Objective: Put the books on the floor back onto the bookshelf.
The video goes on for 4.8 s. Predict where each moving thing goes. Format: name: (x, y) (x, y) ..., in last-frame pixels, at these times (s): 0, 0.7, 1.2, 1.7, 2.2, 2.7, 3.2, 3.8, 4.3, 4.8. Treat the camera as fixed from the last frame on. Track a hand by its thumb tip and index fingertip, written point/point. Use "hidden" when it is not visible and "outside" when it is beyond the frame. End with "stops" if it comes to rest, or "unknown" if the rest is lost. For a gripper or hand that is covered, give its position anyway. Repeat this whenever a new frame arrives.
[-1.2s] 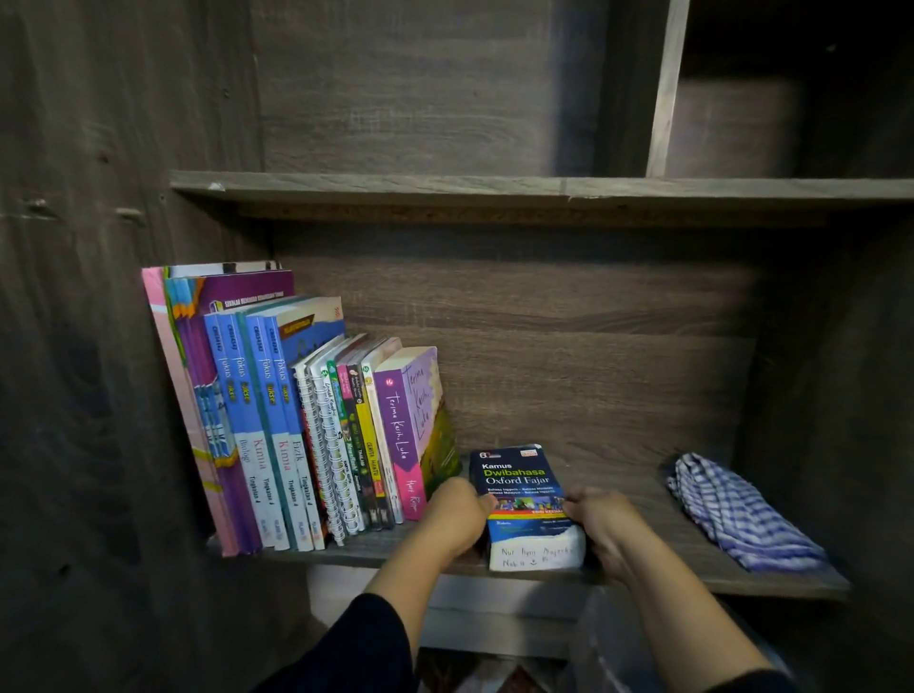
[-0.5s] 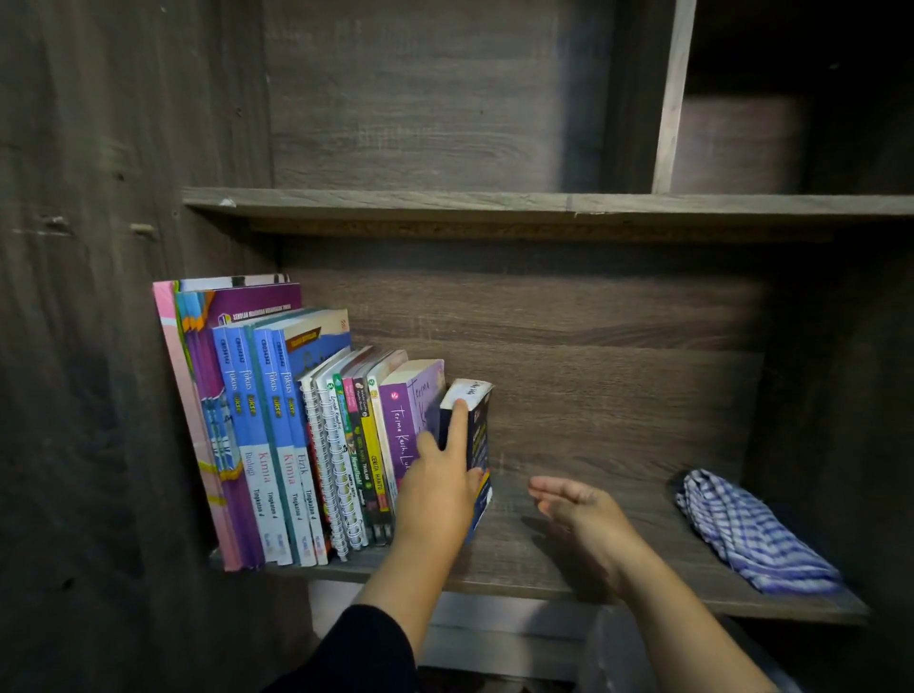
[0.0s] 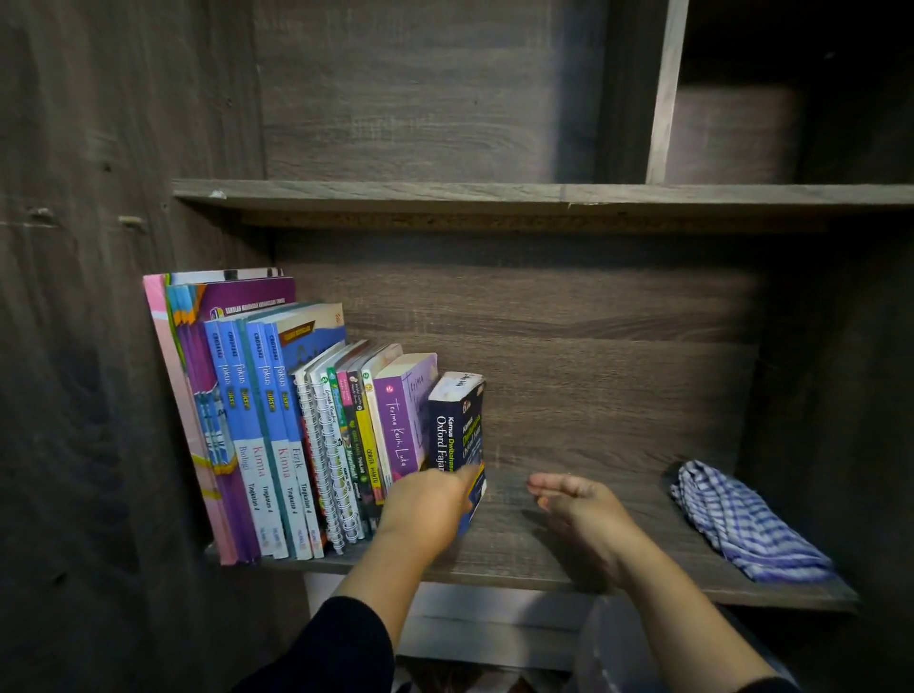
dark blue Oxford Fajar dictionary: (457, 447) (454, 443) (452, 446) (450, 442) (450, 442) (469, 430) stops
blue and white checkered cloth: (744, 524) (744, 524) (744, 524) (744, 524) (744, 524) (747, 507) (651, 475) (626, 515) (585, 518) (585, 468)
left hand: (461, 492)/(484, 453) (483, 479)/(490, 438) (463, 472)/(455, 401) (460, 484)/(474, 410) (487, 479)/(500, 445) (544, 478)/(559, 490) (591, 469)/(562, 441) (593, 458)/(580, 461) (551, 464)/(558, 447) (547, 412)/(536, 417)
right hand: (538, 504)/(525, 484) (568, 509)/(555, 488) (570, 514)/(558, 495) (560, 516)/(548, 497) (564, 518)/(552, 499) (688, 489)/(707, 483) (658, 449)/(647, 450) (604, 444)/(584, 423) (581, 458)/(577, 438) (578, 434)/(594, 433)

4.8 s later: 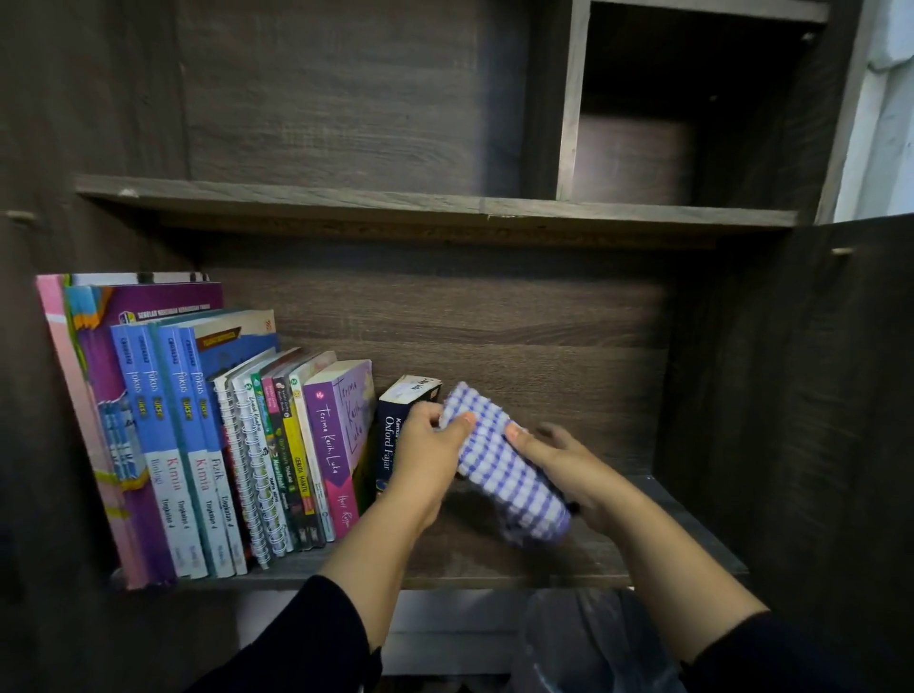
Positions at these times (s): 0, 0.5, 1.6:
blue and white checkered cloth: (503, 463) (474, 445) (449, 121)
left hand: (474, 413)/(464, 418) (440, 420)/(449, 409) (420, 159)/(418, 142)
right hand: (502, 433)/(521, 433) (496, 461)/(480, 483) (486, 144)/(495, 144)

